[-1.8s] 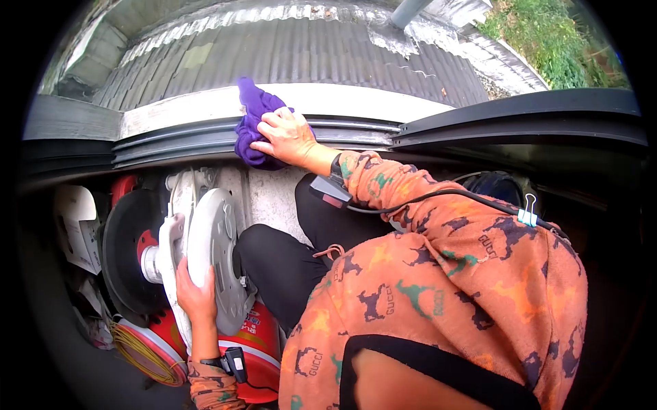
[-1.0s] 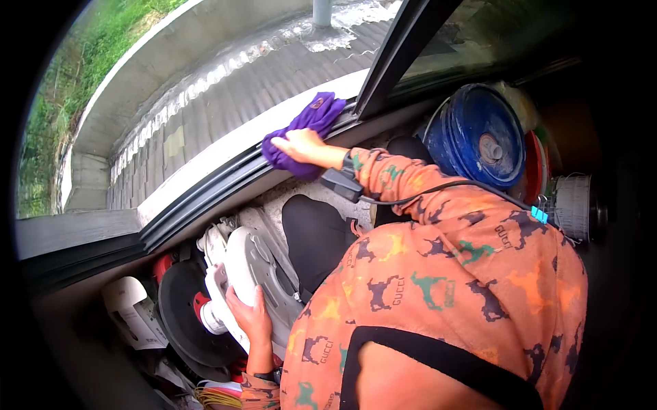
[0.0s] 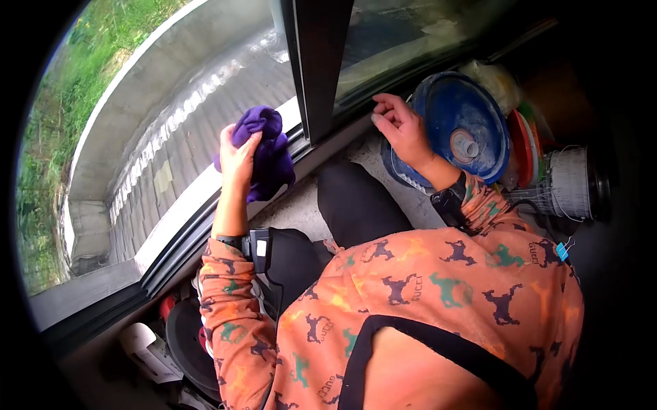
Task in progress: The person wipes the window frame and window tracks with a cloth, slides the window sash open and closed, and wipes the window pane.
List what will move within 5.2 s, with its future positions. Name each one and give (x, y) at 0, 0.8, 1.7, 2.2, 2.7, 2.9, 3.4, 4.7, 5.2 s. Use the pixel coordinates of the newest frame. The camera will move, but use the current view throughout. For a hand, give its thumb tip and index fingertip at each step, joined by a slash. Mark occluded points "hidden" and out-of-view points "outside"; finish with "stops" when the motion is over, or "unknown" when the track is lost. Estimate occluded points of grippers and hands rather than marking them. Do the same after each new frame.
purple cloth: (263, 154) (361, 58) (454, 55) hidden hidden outside hidden (330, 132) (326, 141)
left hand: (258, 131)/(244, 123) outside outside outside outside outside unknown
right hand: (375, 118)/(376, 100) (345, 68)/(363, 41) (462, 45)/(465, 47) unknown

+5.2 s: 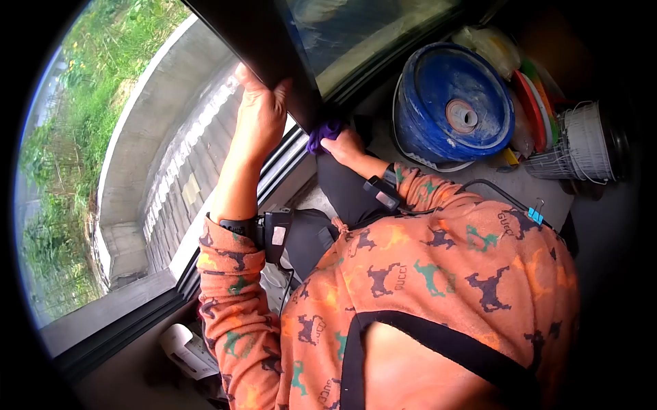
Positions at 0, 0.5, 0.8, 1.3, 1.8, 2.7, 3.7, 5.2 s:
purple cloth: (324, 133) (239, 193) (274, 143) (231, 214) (190, 254) (202, 256) (223, 215) (235, 225)
left hand: (290, 85)/(261, 59) (223, 186)/(224, 173) (302, 153)/(290, 134) (246, 223)/(233, 209) (197, 245)/(188, 243) (206, 248)/(197, 245) (188, 257)/(182, 254) (238, 206)/(224, 212)
right hand: (322, 139)/(333, 132) (291, 201)/(271, 168) (331, 162)/(324, 146) (302, 87)/(306, 72) (292, 81)/(303, 67) (292, 85)/(308, 64) (242, 134)/(243, 130) (250, 183)/(245, 173)

